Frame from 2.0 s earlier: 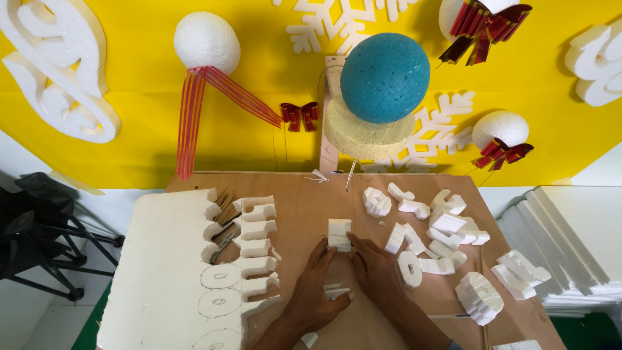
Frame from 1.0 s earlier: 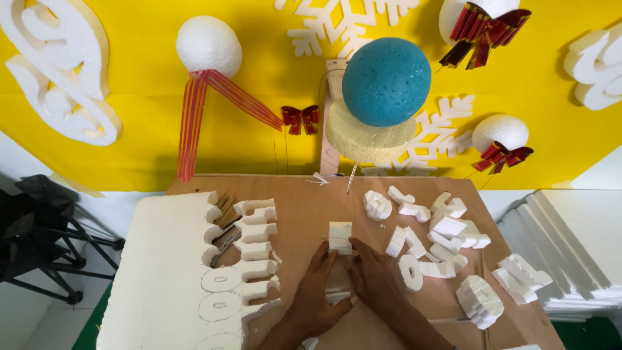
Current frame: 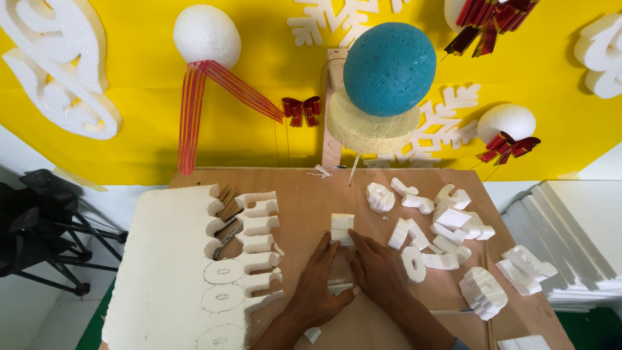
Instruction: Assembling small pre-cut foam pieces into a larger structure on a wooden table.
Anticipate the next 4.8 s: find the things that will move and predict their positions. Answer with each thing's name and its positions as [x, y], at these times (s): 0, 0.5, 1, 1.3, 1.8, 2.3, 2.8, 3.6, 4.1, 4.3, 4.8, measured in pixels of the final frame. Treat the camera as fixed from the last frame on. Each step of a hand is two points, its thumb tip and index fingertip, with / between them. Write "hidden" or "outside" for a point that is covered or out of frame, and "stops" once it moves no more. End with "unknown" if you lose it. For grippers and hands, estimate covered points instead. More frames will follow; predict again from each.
left hand: [355, 290]/[336, 241] [356, 289]/[335, 240] [353, 290]/[336, 241] [347, 281]/[335, 243] [349, 283]/[335, 242] stops

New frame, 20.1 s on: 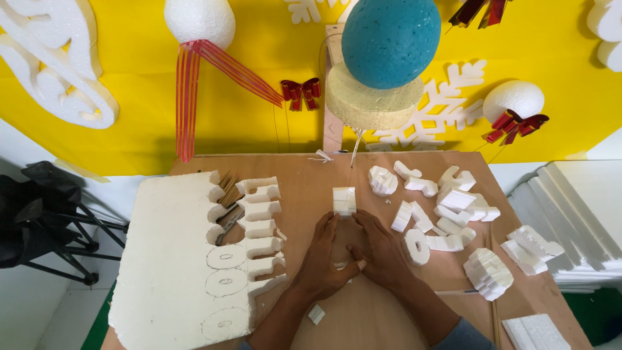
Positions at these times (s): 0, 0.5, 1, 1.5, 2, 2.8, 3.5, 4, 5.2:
left hand: [361, 263]/[338, 214] [361, 263]/[337, 214] [360, 262]/[336, 215] [362, 262]/[334, 216] [362, 256]/[334, 214] [363, 254]/[333, 213] [362, 254]/[333, 214] [360, 250]/[332, 211] [357, 245]/[332, 210]

